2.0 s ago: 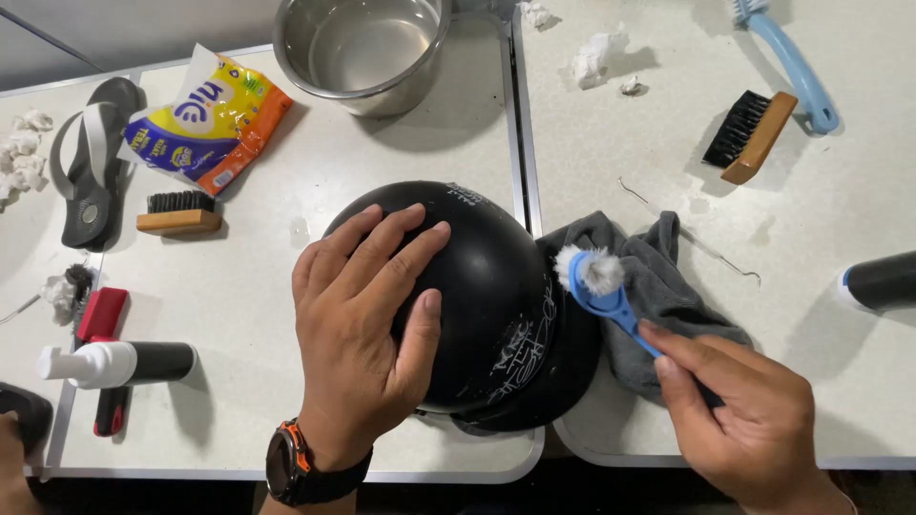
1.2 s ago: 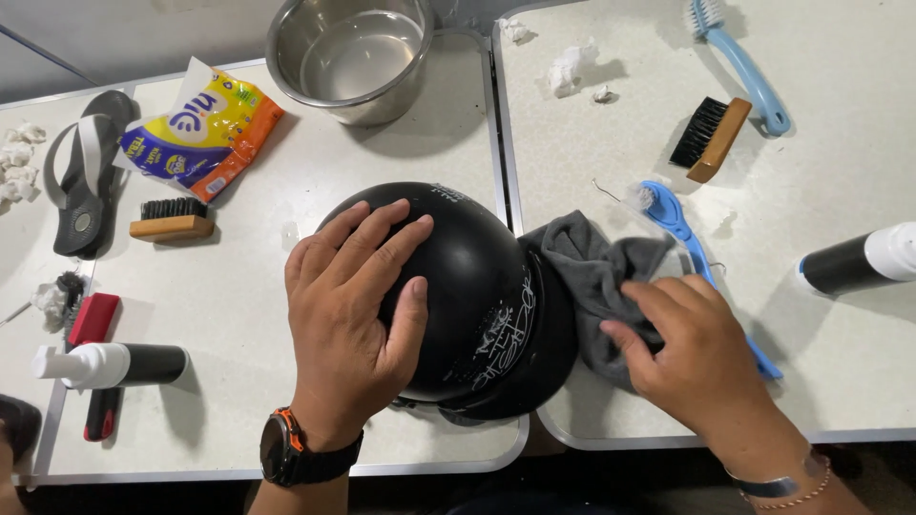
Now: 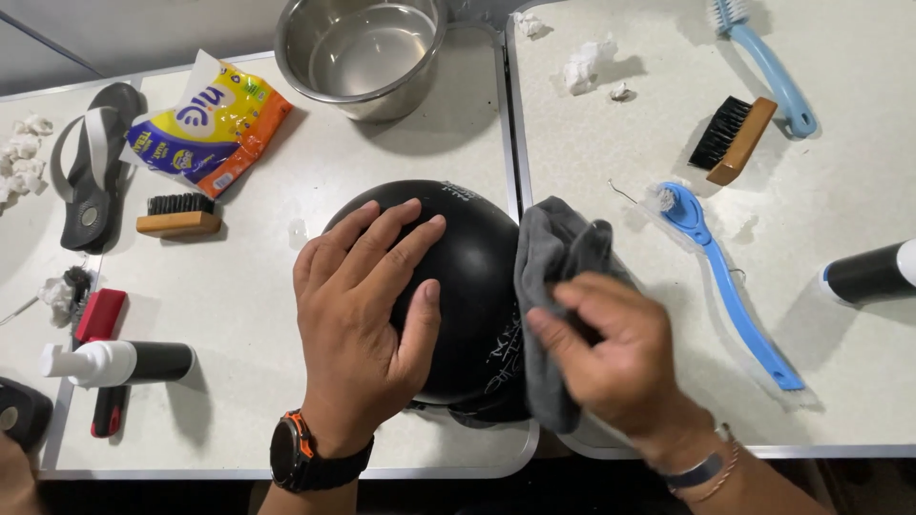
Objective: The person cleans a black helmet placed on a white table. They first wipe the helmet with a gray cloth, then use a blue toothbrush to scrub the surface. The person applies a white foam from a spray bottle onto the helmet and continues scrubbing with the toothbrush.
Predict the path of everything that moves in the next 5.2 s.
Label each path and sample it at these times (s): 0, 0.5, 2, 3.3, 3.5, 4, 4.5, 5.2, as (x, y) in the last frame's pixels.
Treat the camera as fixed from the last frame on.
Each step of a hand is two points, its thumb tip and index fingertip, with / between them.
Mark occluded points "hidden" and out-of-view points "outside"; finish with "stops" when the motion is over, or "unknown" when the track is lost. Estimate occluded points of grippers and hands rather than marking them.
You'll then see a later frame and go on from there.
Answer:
gray cloth: (558, 293) (585, 280) (585, 269) stops
right hand: (530, 317)/(533, 316) (580, 258)/(576, 248) (597, 284)/(607, 294) (600, 282)/(604, 286) (602, 282)/(605, 287) (601, 281)/(607, 293) (601, 284)/(601, 265) (600, 281)/(603, 288)

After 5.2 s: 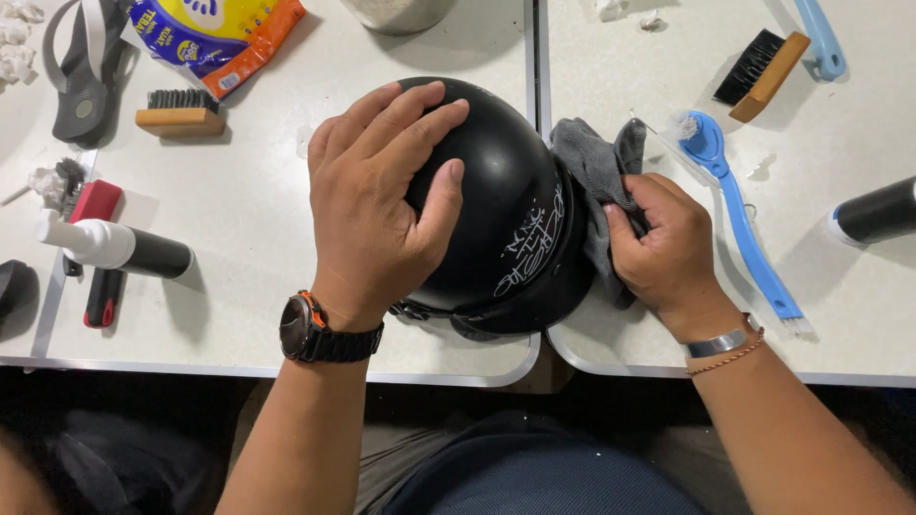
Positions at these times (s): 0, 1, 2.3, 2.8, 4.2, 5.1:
blue long-handled brush with round white-bristled head: (736, 213) (736, 213) (736, 213) (736, 213) (735, 169) (688, 230)
gray cloth: (601, 196) (601, 193) (601, 192) (601, 190) (620, 193) (620, 193)
right hand: (613, 205)/(616, 213) (612, 200)/(610, 200) (614, 197)/(611, 198) (614, 198)/(612, 196) (698, 157)/(698, 155) (669, 227)/(656, 156)

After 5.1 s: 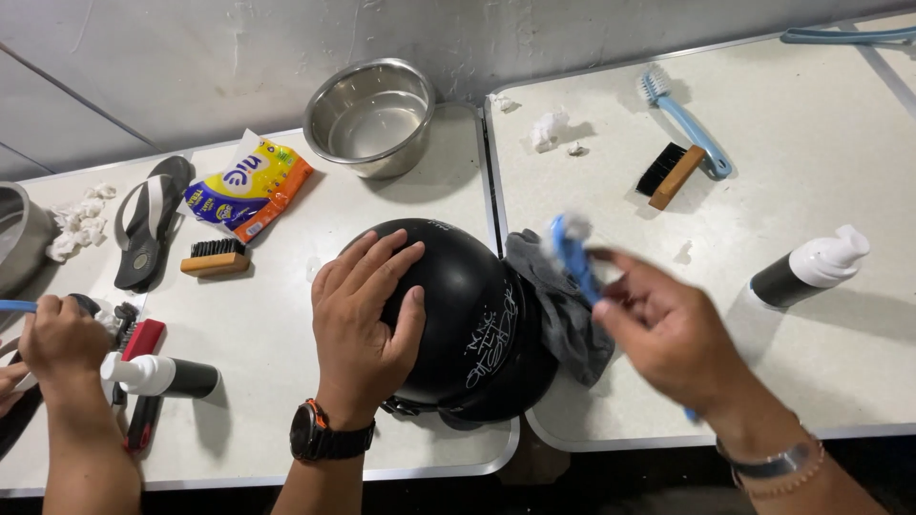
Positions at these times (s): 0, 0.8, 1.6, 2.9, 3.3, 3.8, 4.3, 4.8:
blue long-handled brush with round white-bristled head: (618, 318) (611, 362) (563, 359) (563, 370) (565, 360) (553, 370) stops
right hand: (600, 317)/(582, 262) (593, 340)/(589, 319) (539, 367)/(541, 335) (537, 383)/(534, 356) (541, 375)/(539, 350) (533, 379)/(531, 346) (535, 379)/(534, 348) (534, 385)/(536, 352)

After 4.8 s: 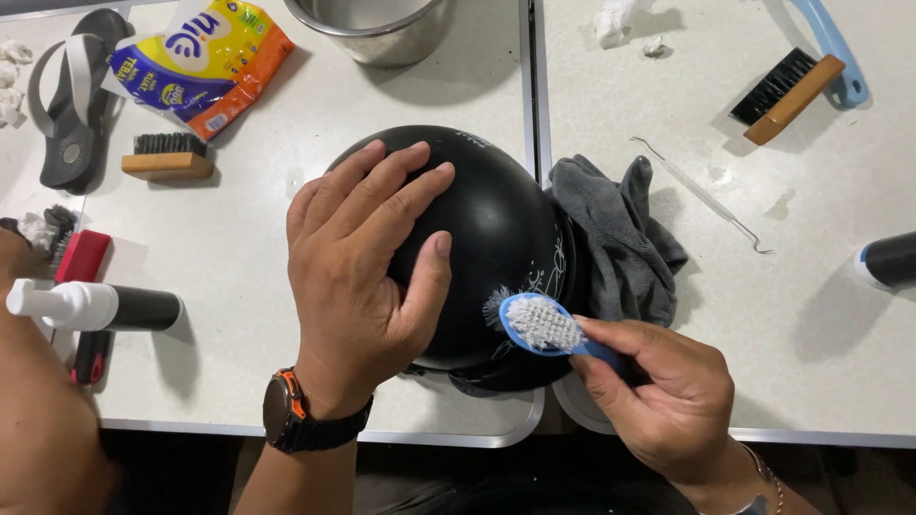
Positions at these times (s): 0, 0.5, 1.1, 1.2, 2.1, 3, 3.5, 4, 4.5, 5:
blue long-handled brush with round white-bristled head: (607, 355) (609, 357) (624, 331) (617, 336) (625, 313) (665, 284) (617, 341) (612, 333) (605, 355) (598, 364)
left hand: (440, 236)/(448, 175) (439, 231)/(448, 174) (439, 231)/(446, 175) (438, 232)/(448, 176) outside (8, 243)/(10, 201) (416, 270)/(430, 199) (431, 266)/(437, 185) stops
right hand: (574, 362)/(582, 321) (578, 361)/(586, 321) (588, 343)/(601, 302) (584, 343)/(595, 300) (593, 317)/(592, 279) (626, 288)/(613, 235) (573, 343)/(579, 287) (573, 341)/(581, 289) (566, 356)/(569, 308) (568, 364)/(576, 311)

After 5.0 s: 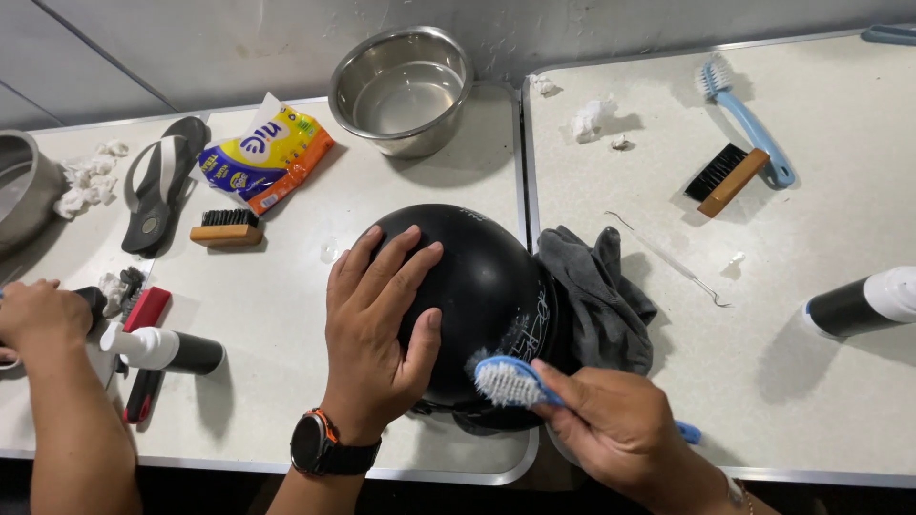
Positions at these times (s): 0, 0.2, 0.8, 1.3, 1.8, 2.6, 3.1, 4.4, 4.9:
blue long-handled brush with round white-bristled head: (575, 399) (587, 383) (582, 392) (594, 376) (595, 373) (589, 384) stops
right hand: (551, 401)/(553, 351) (552, 387)/(554, 340) (553, 396)/(551, 349) (557, 378)/(560, 331) (558, 378)/(558, 330) (555, 387)/(557, 343) (555, 387)/(558, 344) (552, 385)/(546, 354) (552, 386)/(546, 355)

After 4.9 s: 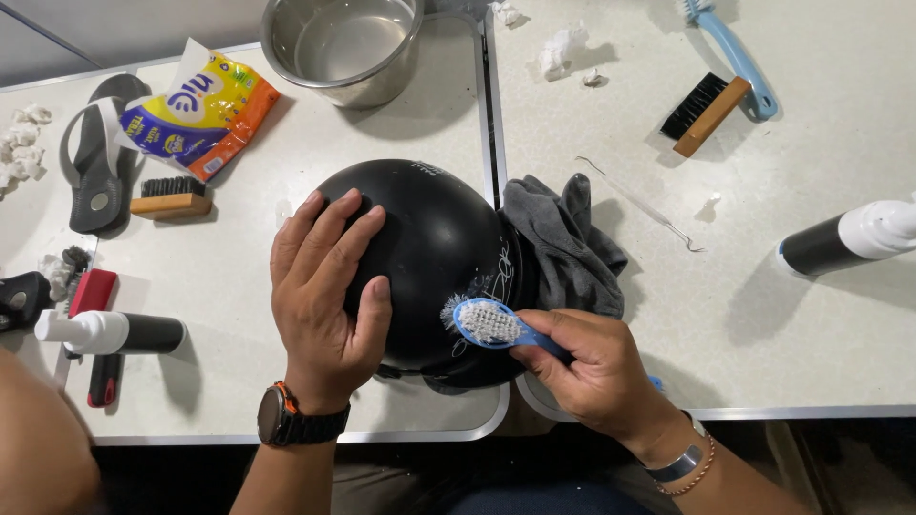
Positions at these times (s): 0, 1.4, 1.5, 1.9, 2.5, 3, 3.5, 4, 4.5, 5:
blue long-handled brush with round white-bristled head: (551, 346) (550, 344) (552, 345) (552, 346) (551, 345) (550, 343) (565, 304) (565, 312) (554, 316) (589, 268)
right hand: (516, 351)/(509, 320) (515, 351)/(509, 322) (514, 351)/(509, 322) (517, 350)/(510, 321) (515, 351)/(509, 323) (519, 346)/(512, 318) (528, 299)/(518, 285) (525, 324)/(518, 288) (519, 320)/(512, 287) (562, 282)/(553, 254)

